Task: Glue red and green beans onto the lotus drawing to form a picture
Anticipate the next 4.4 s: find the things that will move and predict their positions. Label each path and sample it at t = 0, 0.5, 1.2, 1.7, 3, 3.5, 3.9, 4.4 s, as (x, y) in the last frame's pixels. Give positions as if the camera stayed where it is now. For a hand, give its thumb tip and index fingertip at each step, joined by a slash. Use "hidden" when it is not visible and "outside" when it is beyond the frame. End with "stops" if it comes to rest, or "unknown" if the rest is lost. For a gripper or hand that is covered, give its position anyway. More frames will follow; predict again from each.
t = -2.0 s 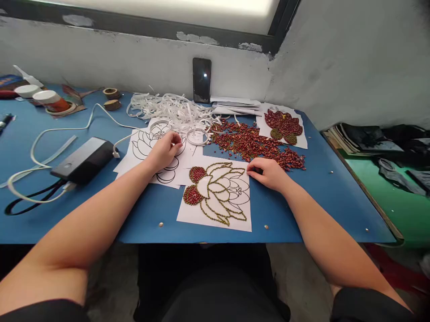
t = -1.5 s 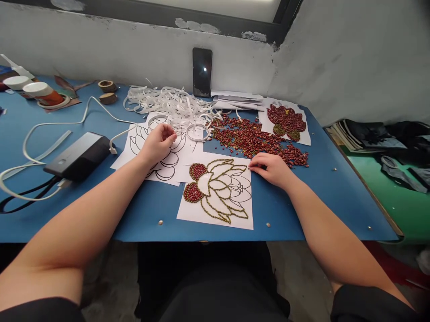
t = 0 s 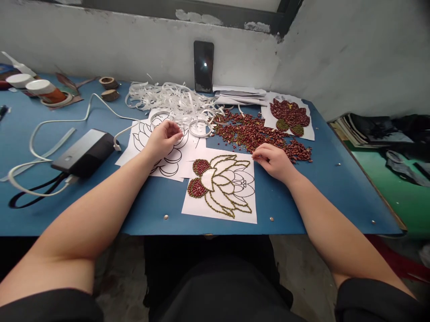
small green bean: hidden (189, 137) (225, 143) (252, 148) (247, 155) (238, 162) (233, 165) (228, 168)
left hand: (183, 136)/(177, 131) (188, 139)/(183, 135) (183, 143)/(181, 142) stops
right hand: (255, 157)/(252, 161) (190, 142)/(192, 142) (227, 144)/(225, 148) (251, 150)/(251, 156) (251, 156)/(246, 158) (243, 162)/(239, 166) (239, 166)/(235, 169) (232, 169)/(229, 173)

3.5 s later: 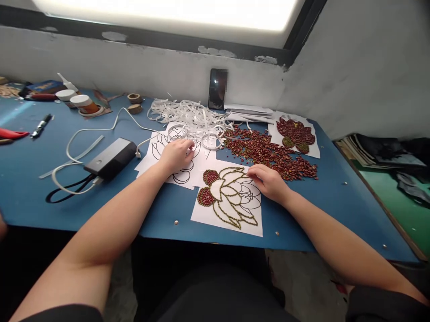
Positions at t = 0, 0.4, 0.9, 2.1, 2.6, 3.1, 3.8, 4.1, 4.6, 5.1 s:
small green bean: (247, 174) (242, 176) (237, 179) (236, 181) (237, 181) (237, 181) (236, 181) (236, 181) hidden hidden
right hand: (252, 175)/(247, 178) (247, 178)/(244, 180) (241, 181)/(238, 184) (239, 183)/(237, 187) (240, 182)/(237, 184) (237, 185)/(237, 187) (238, 183)/(237, 186) (237, 184)/(236, 186) (243, 155)/(238, 153) (244, 152)/(241, 153)

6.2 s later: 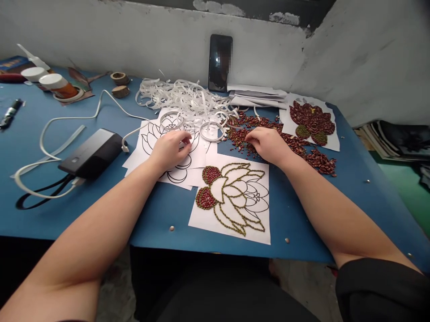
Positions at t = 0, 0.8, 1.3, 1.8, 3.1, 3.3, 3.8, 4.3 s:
pinch of green beans: hidden (242, 144) (247, 137) (222, 160) (222, 169) (222, 169) (203, 149) (205, 150)
left hand: (189, 145)/(191, 141) (189, 145)/(191, 141) (189, 145)/(191, 141) (228, 163)/(226, 156) (228, 174)/(222, 168) (226, 173)/(223, 168) (203, 151)/(206, 150) (204, 152)/(207, 152)
right hand: (251, 138)/(244, 141) (245, 144)/(241, 147) (248, 137)/(247, 139) (224, 161)/(221, 167) (222, 173)/(222, 179) (225, 171)/(225, 170) (251, 146)/(246, 148) (249, 145)/(245, 147)

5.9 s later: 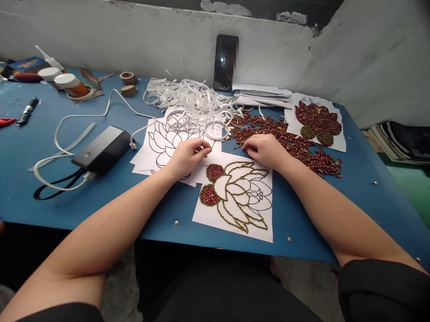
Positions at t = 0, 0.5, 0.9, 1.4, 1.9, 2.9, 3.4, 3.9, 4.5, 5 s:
pinch of green beans: (210, 148) (235, 151) (234, 152) (233, 151) (232, 152) (237, 167) (215, 145) (216, 147) (218, 151) (216, 151)
small green bean: (245, 148) (237, 149) (234, 150) (233, 149) (233, 150) (236, 161) (239, 163) (237, 163) hidden hidden
left hand: (210, 150)/(209, 152) (240, 154)/(237, 152) (239, 152)/(235, 155) (238, 150)/(233, 153) (237, 152)/(234, 152) (242, 174)/(237, 174) (217, 147)/(217, 148) (217, 149)/(217, 149) (218, 154)/(218, 155) (214, 153)/(216, 155)
right hand: (249, 148)/(243, 151) (239, 151)/(237, 152) (238, 151)/(234, 157) (235, 149)/(233, 152) (234, 153)/(230, 158) (233, 168)/(236, 167) (243, 164)/(241, 167) (241, 162)/(244, 168) (245, 155)/(243, 159) (280, 178)/(279, 183)

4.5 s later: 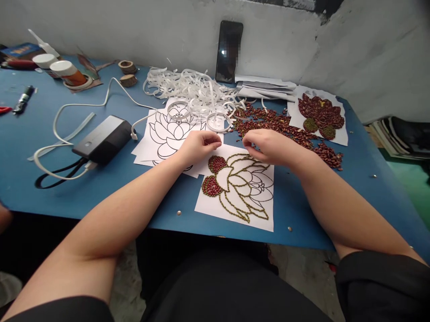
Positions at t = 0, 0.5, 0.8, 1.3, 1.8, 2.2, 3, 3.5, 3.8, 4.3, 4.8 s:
pinch of green beans: (220, 142) (218, 143) (217, 142) (216, 143) (217, 142) (217, 142) (217, 141) (218, 143) (218, 143) (224, 148) (221, 151)
left hand: (220, 145)/(220, 147) (216, 145)/(217, 147) (216, 145)/(218, 147) (215, 144)/(217, 147) (216, 145)/(218, 147) (216, 144)/(217, 147) (216, 145)/(217, 147) (216, 145)/(218, 147) (217, 146)/(218, 148) (221, 150)/(222, 153) (222, 156)/(221, 158)
right hand: (247, 147)/(245, 151) (281, 171)/(281, 176) (281, 160)/(281, 164) (248, 134)/(247, 135) (268, 165)/(266, 169) (277, 169)/(273, 172) (277, 168)/(276, 172) (251, 170)/(251, 174) (249, 170)/(250, 174) (246, 164)/(244, 166) (222, 153)/(220, 158)

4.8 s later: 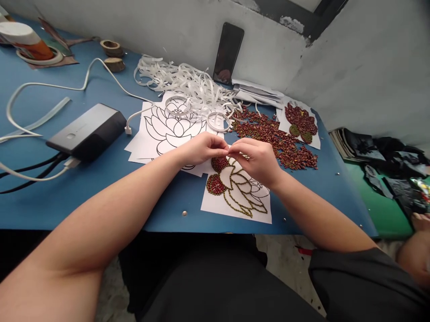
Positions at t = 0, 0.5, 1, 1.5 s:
pinch of green beans: (227, 150) (225, 145) (220, 141) (219, 140)
small green bean: (228, 152) (243, 153) (249, 167) (251, 167)
left hand: (229, 155)/(226, 157) (226, 150)/(223, 153) (220, 145)/(218, 146) (218, 144)/(217, 146)
right hand: (230, 152)/(227, 157) (244, 155)/(243, 158) (250, 169)/(249, 171) (252, 170)/(250, 171)

